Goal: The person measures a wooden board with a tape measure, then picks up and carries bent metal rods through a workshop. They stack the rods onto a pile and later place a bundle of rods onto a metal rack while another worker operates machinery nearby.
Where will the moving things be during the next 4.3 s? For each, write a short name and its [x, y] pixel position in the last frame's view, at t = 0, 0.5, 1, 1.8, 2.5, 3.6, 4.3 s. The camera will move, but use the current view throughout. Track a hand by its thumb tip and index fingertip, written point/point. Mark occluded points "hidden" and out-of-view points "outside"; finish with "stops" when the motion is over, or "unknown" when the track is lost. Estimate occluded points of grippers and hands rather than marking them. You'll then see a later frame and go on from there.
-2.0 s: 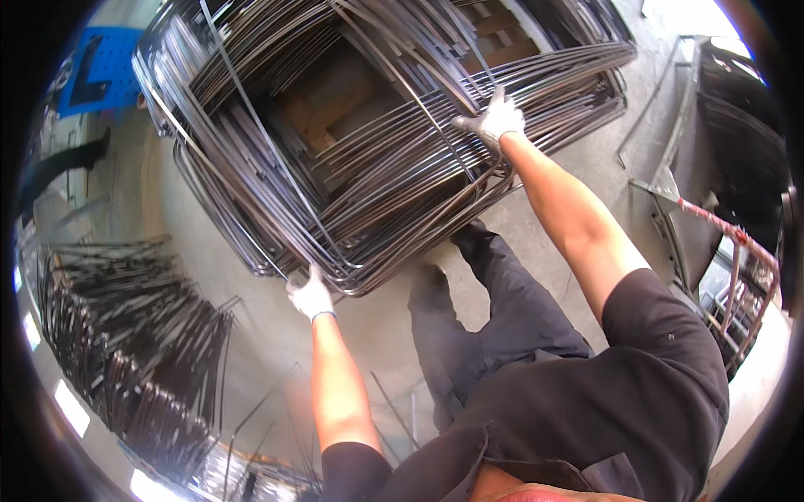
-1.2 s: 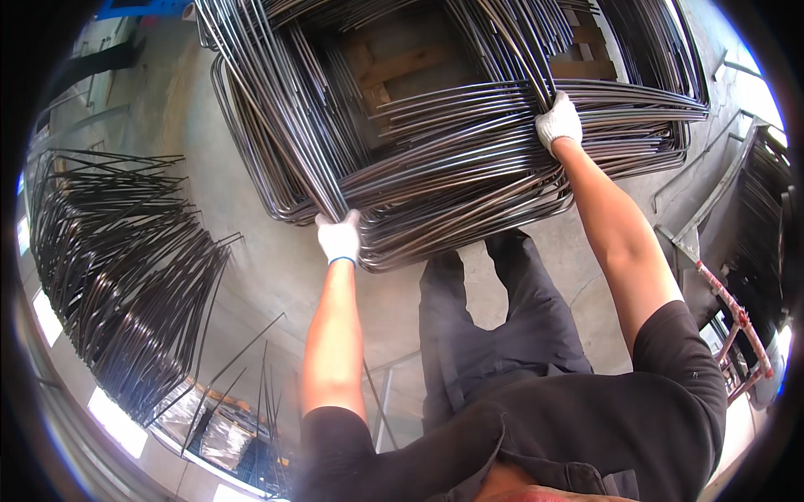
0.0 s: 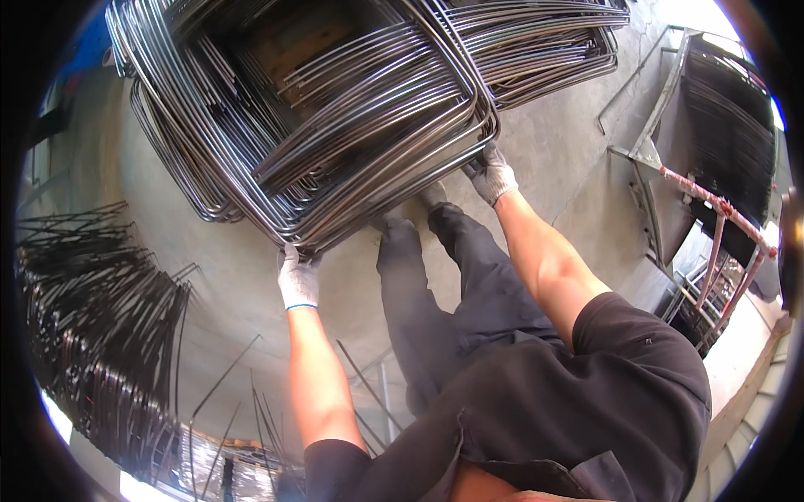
U-shaped bent metal rod: [396, 203] [404, 215] [451, 289] [495, 343] [520, 373] [527, 379] [518, 423]
left hand: [288, 243]/[293, 232] [335, 258]/[334, 255] [382, 310]/[377, 310] [443, 366]/[437, 364] [475, 396]/[468, 394] [470, 404]/[471, 403] [459, 455]/[454, 457]
right hand: [491, 138]/[480, 136] [475, 160]/[475, 156] [511, 247]/[510, 238] [547, 304]/[544, 300] [562, 343]/[559, 336] [573, 345]/[574, 336] [577, 367]/[578, 358]

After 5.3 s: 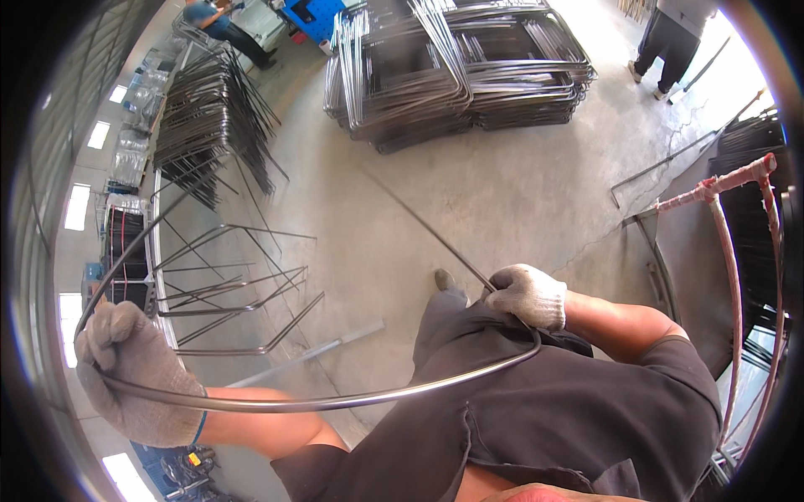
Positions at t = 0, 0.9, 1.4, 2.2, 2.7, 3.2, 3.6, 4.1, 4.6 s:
U-shaped bent metal rod: [371, 398] [386, 175] [411, 120] [407, 113] hidden hidden hidden hidden hidden
bundle of U-shaped metal rods: [412, 114] [412, 114] [412, 114] [412, 114] [399, 115] [394, 114] [393, 131] [398, 134] [399, 121]
left hand: [91, 360]/[97, 367] [315, 185]/[309, 186] [355, 137]/[355, 138] [361, 105]/[339, 112] [350, 102]/[340, 100] [345, 99]/[336, 96] [347, 100]/[336, 99] [350, 104]/[336, 105] [349, 107]/[337, 105]
right hand: [492, 300]/[492, 304] [475, 103]/[481, 108] [468, 70]/[474, 75] [444, 66]/[470, 55] [451, 62]/[457, 64] [448, 65]/[459, 64] [393, 104]/[391, 90] [393, 128]/[395, 126] [390, 108]/[391, 99]

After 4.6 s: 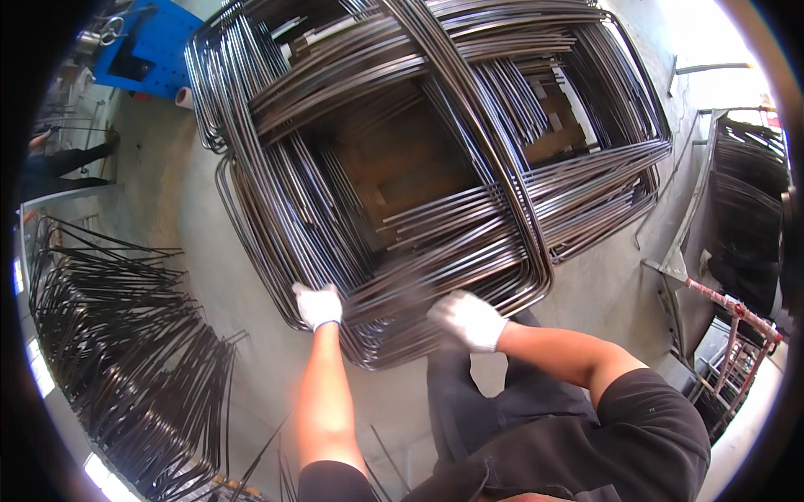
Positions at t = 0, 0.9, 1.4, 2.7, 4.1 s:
left hand: [326, 288]/[297, 287] [319, 292]/[291, 290] [411, 368]/[384, 360] [495, 448]/[490, 446] [551, 447]/[546, 444]
right hand: [449, 328]/[440, 305] [487, 187]/[505, 174] [633, 239]/[639, 215] unknown

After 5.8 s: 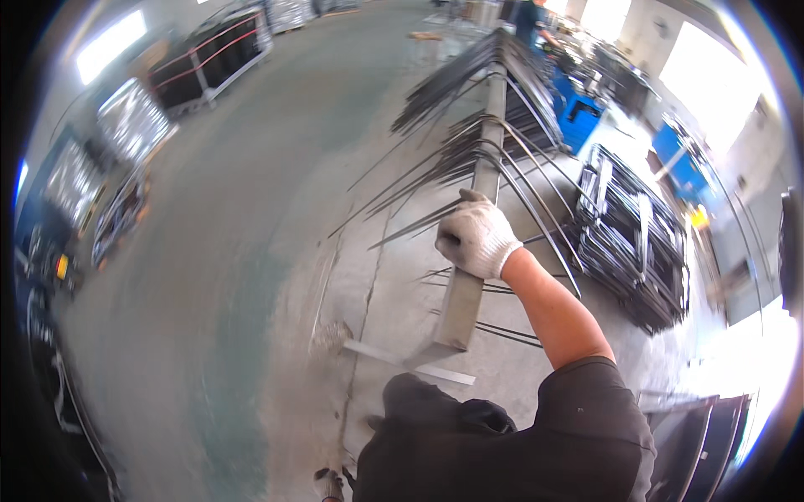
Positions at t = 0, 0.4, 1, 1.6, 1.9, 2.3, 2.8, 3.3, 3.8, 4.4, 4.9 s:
left hand: [337, 472]/[329, 467] [268, 398]/[266, 398] [247, 279]/[247, 277] [242, 202]/[244, 201] [257, 173]/[258, 174] [280, 139]/[280, 141] [305, 102]/[306, 103] [338, 80]/[338, 81] [365, 62]/[365, 63] [405, 55]/[405, 56] [431, 44]/[431, 46]
right hand: [451, 244]/[456, 244] [463, 236]/[456, 209] [436, 201]/[450, 169] [347, 201]/[349, 208] [350, 126]/[354, 129] [354, 109]/[359, 114] [368, 130]/[371, 136] [398, 59]/[401, 63] [399, 86]/[399, 93] [451, 49]/[453, 53] [479, 27]/[481, 28]

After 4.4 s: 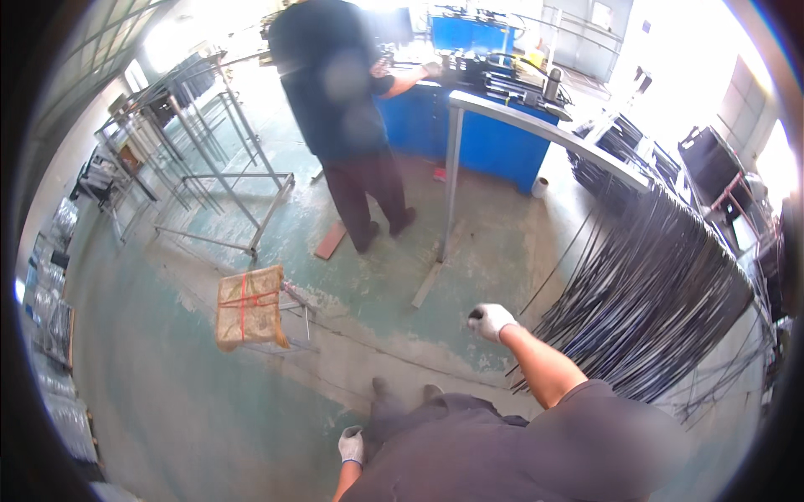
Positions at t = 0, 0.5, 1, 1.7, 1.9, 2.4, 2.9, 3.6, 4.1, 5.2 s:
left hand: [362, 430]/[359, 427] [318, 349]/[315, 347] [463, 180]/[466, 169] [496, 109]/[490, 113] [490, 108]/[481, 113] [491, 101]/[488, 102] [447, 66]/[448, 68] [532, 92]/[530, 85] [474, 55]/[466, 54] [512, 94]/[507, 90]
right hand: [472, 324]/[474, 318] [524, 209]/[526, 205] [541, 124]/[546, 129] [524, 121]/[527, 131] [510, 125]/[511, 131] [504, 122]/[506, 123] [614, 93]/[616, 102] [557, 87]/[551, 87] [635, 109]/[634, 119] [558, 100]/[558, 99]

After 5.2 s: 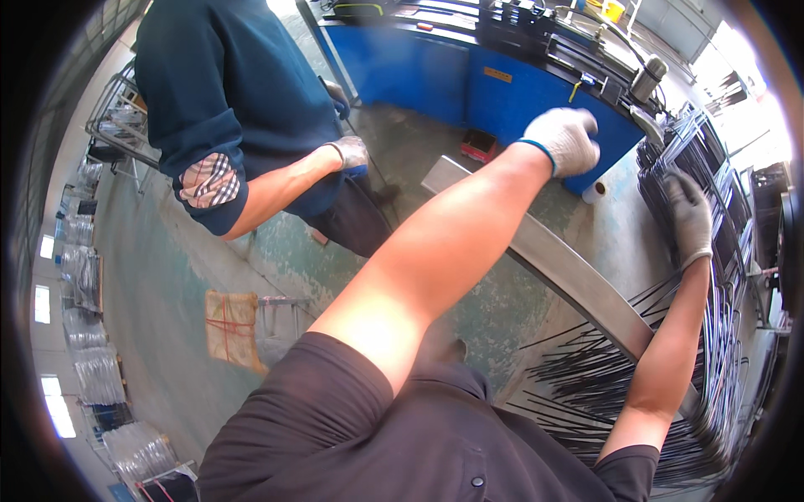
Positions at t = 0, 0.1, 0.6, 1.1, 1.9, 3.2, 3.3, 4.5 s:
left hand: [595, 147]/[590, 128] [580, 185]/[582, 184] [594, 197]/[600, 193] [604, 210]/[610, 200] [597, 200]/[601, 199] [580, 187]/[586, 190] stops
right hand: [669, 182]/[669, 171] [644, 209]/[643, 195] [639, 222]/[636, 206] [636, 221]/[634, 210] [634, 225]/[629, 207] [622, 226]/[623, 210] stops

